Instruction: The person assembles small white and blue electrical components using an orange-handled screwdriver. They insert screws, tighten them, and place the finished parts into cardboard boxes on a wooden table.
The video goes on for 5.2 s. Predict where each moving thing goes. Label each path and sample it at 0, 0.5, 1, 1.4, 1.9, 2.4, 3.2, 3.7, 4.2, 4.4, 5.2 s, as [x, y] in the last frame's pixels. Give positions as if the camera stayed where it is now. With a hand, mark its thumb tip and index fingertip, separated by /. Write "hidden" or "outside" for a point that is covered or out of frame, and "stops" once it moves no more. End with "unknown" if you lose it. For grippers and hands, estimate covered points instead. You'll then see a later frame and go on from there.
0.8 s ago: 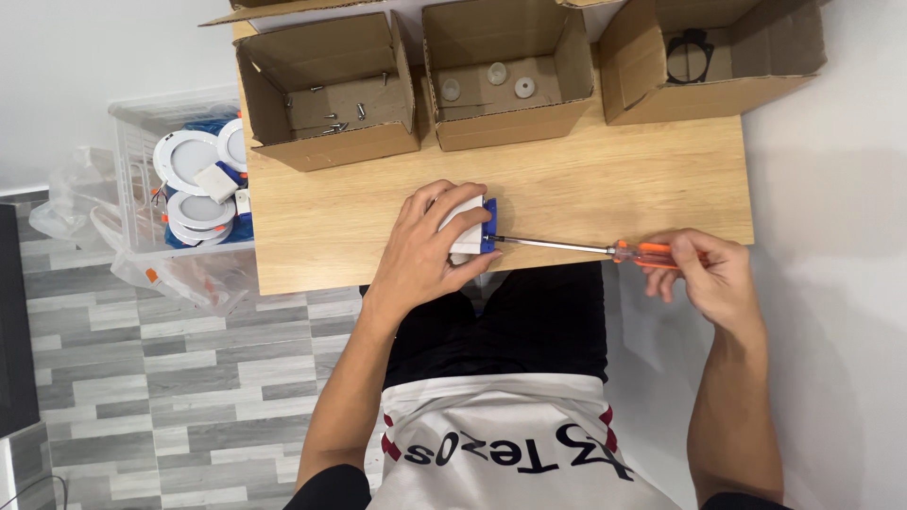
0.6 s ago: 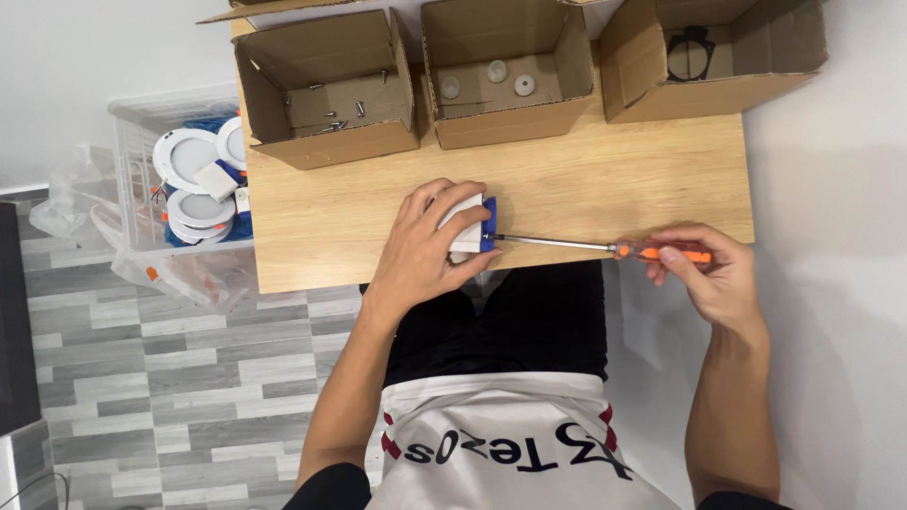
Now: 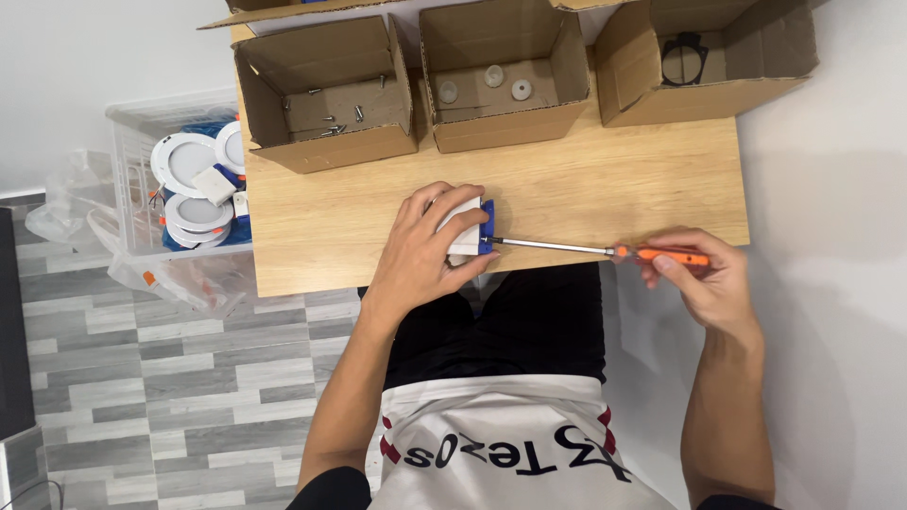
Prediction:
orange-handled screwdriver: [611, 251] [607, 255] [615, 252] [587, 252] [610, 241] [621, 233] [621, 258] [621, 261] [619, 258] stops
left hand: [496, 251]/[484, 218] [496, 251]/[483, 218] [497, 256]/[484, 208] [464, 242]/[477, 217] [340, 124]/[334, 121] [483, 255]/[466, 179] [497, 253]/[497, 220] [497, 253]/[496, 226] stops
right hand: [658, 259]/[651, 246] [663, 247]/[645, 253] [661, 276]/[674, 268] [620, 274]/[635, 262] [645, 272]/[662, 260] [674, 259]/[670, 246] [690, 267]/[684, 261] [686, 268]/[677, 259] [684, 256]/[673, 265] [671, 273]/[677, 260] [669, 266]/[674, 252]

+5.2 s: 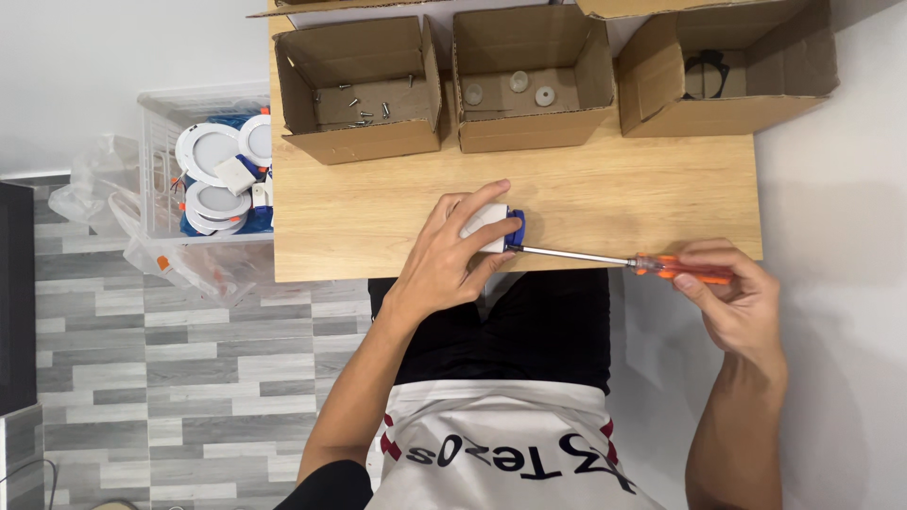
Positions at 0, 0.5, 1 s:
right hand: [679, 278]/[685, 263] [683, 268]/[665, 267] [678, 286]/[680, 247]

